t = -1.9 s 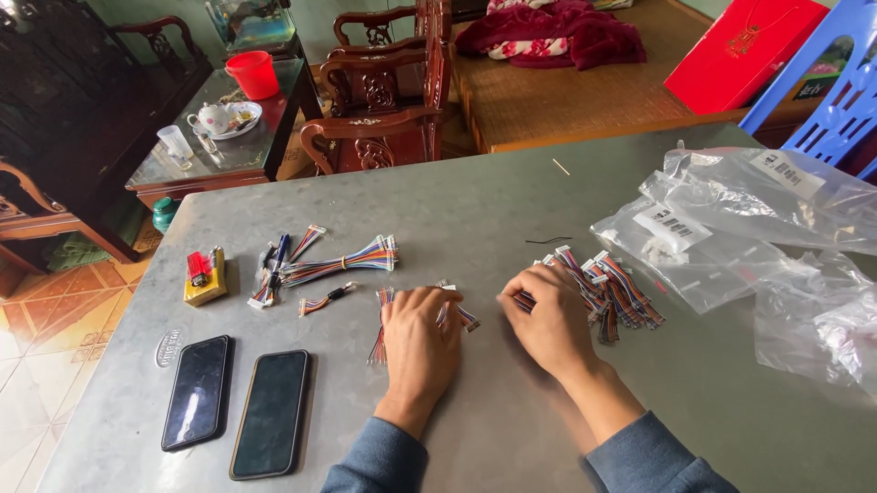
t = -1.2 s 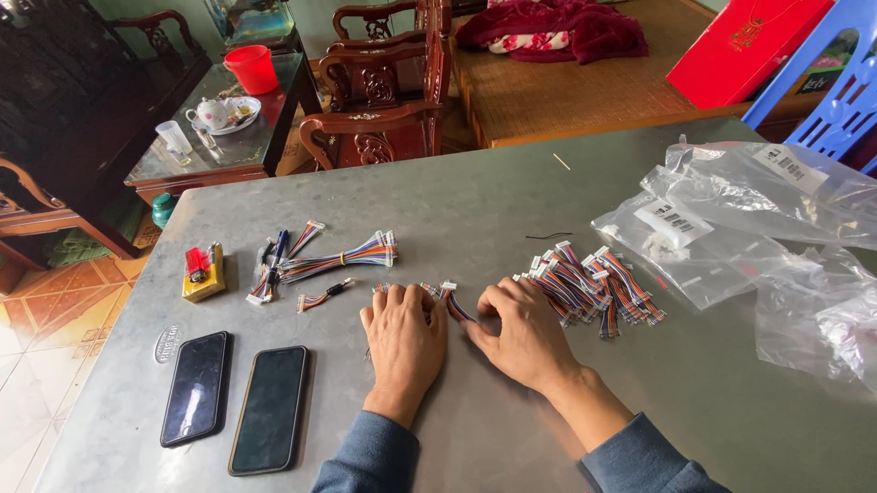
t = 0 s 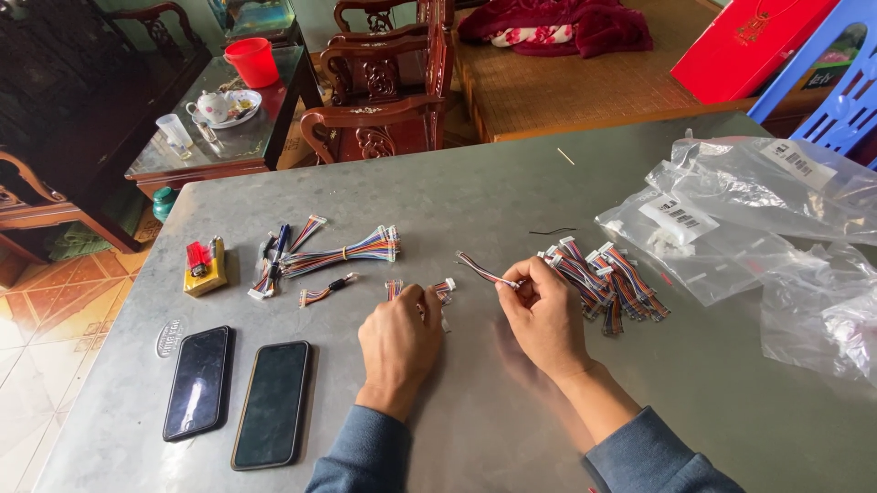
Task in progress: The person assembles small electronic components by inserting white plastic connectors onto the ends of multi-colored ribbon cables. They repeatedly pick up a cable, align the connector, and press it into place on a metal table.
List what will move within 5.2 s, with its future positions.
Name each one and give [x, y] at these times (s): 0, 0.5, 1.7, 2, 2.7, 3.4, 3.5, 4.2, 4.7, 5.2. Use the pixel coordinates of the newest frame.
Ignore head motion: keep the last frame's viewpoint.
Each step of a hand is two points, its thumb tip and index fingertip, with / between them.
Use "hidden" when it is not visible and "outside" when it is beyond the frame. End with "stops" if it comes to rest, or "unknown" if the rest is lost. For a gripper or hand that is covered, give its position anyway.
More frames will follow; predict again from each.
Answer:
multi-colored ribbon cable: [486, 273] [479, 299] [489, 287] [511, 278] [508, 273] [505, 283] [499, 284] [493, 286] stops
left hand: [433, 291]/[425, 317] [470, 290]/[474, 301] [476, 306]/[484, 309] [447, 327]/[442, 339] [474, 322]/[475, 317] [472, 291]/[474, 289] [469, 290]/[473, 284] stops
right hand: [504, 286]/[508, 286] [482, 301]/[485, 304] [470, 287]/[472, 291] [498, 272]/[501, 274] [498, 280]/[501, 280] [484, 288]/[494, 288] [479, 291]/[489, 292] [476, 294]/[482, 292] stops

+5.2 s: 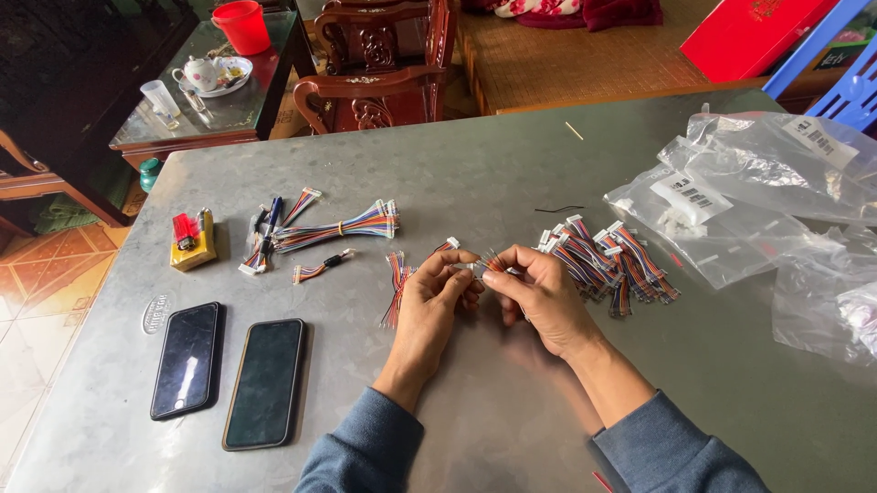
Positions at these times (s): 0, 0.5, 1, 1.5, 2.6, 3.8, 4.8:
left hand: [467, 271]/[476, 259] [474, 265]/[480, 265] [477, 278]/[485, 254] [476, 279]/[483, 257] [482, 281]/[486, 259] [478, 271]/[486, 267] [475, 279]/[483, 260]
right hand: [482, 278]/[487, 276] [486, 275]/[491, 270] [490, 279]/[501, 277] [492, 282]/[502, 279] [491, 279]/[505, 277] [486, 280]/[495, 276] [478, 283]/[487, 279]

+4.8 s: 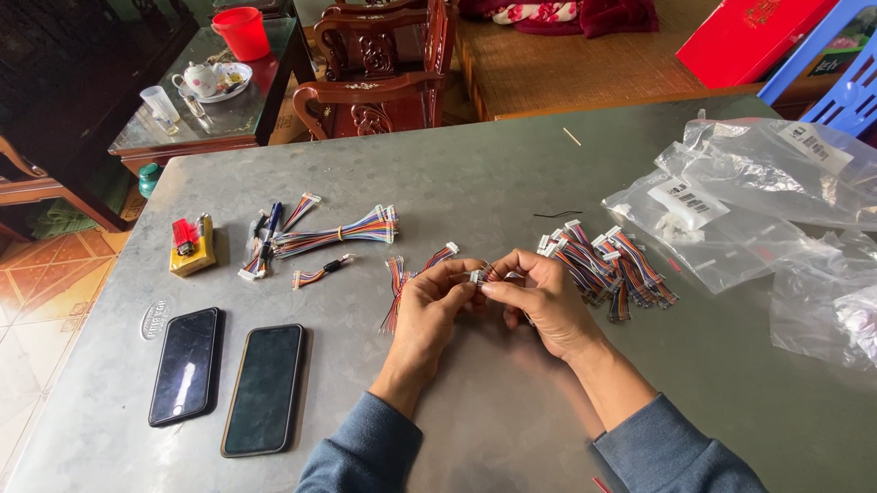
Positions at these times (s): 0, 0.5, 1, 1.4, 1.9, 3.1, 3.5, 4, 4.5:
right hand: [477, 288]/[486, 284] [483, 281]/[491, 281] [491, 284]/[504, 282] stops

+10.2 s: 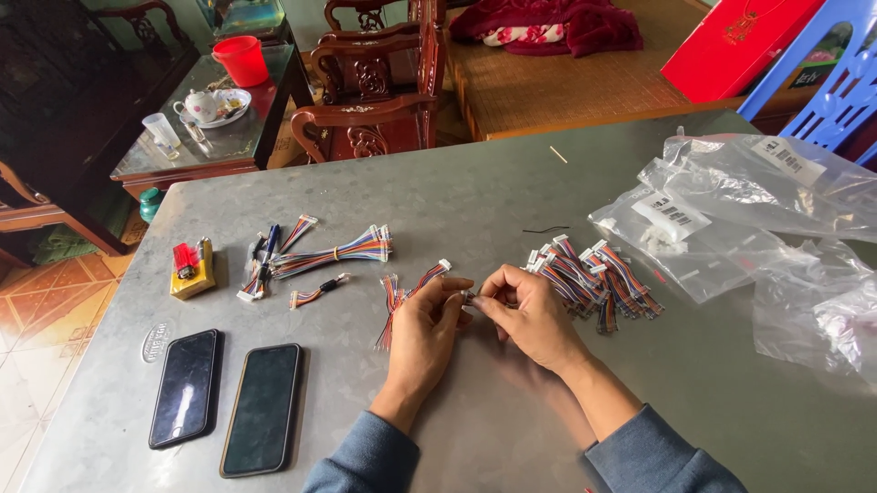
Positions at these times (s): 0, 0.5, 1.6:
multi-colored ribbon cable: [471, 300] [512, 287] hidden
small white plastic connector: [465, 296] [502, 284] hidden
multi-colored ribbon cable: [432, 274] [432, 274] [449, 298]
left hand: [457, 300]/[472, 284] [411, 289]/[401, 264] [413, 298]/[425, 299]
right hand: [475, 299]/[480, 302] [518, 281]/[525, 283] [462, 308]/[462, 308]

